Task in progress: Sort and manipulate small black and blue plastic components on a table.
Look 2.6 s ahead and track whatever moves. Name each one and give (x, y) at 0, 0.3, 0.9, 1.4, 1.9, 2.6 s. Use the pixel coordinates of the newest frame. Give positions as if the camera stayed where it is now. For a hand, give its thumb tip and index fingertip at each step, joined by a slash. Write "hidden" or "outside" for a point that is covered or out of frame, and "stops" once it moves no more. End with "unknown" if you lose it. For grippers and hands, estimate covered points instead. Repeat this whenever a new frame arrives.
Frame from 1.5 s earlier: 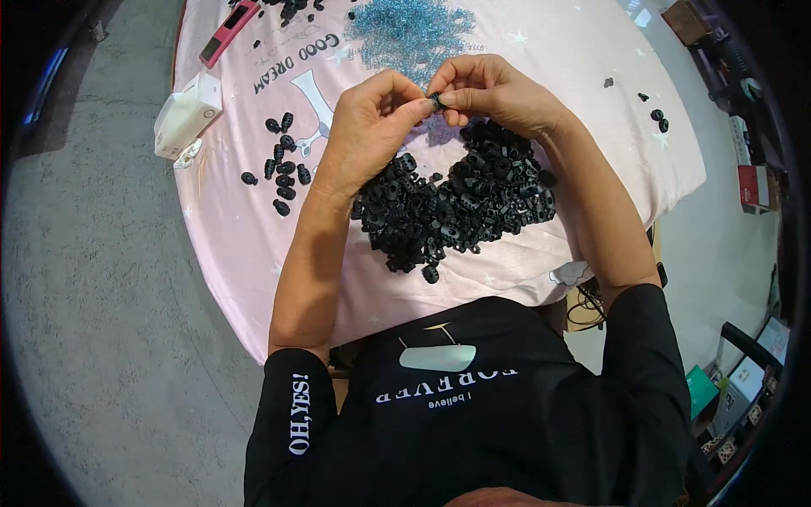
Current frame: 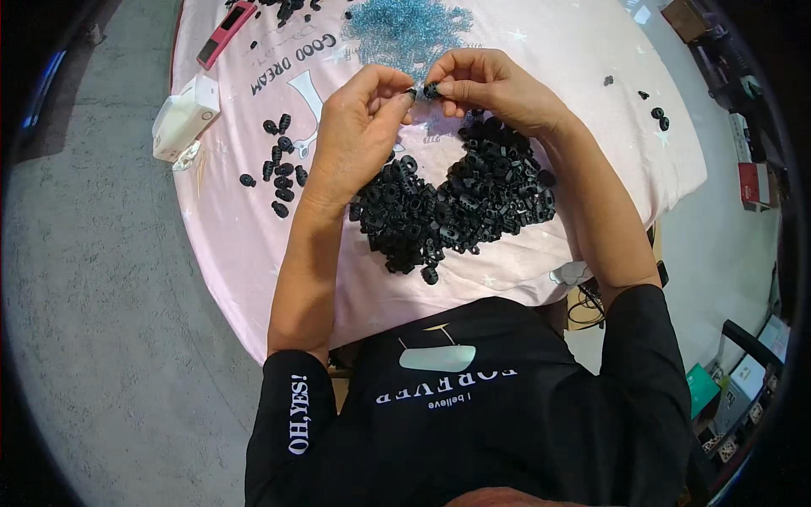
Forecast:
black oval plastic shell: (432, 90) (430, 91) (424, 94) (417, 94) (426, 95) (412, 95)
left hand: (409, 96)/(410, 90) (416, 99)/(416, 95) (411, 101)/(409, 98) (407, 101)/(406, 98) (431, 115)/(428, 87) (419, 109)/(409, 87)
right hand: (436, 87)/(429, 87) (436, 89)/(427, 91) (430, 91)/(423, 93) (424, 94)/(417, 95) (433, 87)/(413, 69) (426, 93)/(409, 74)

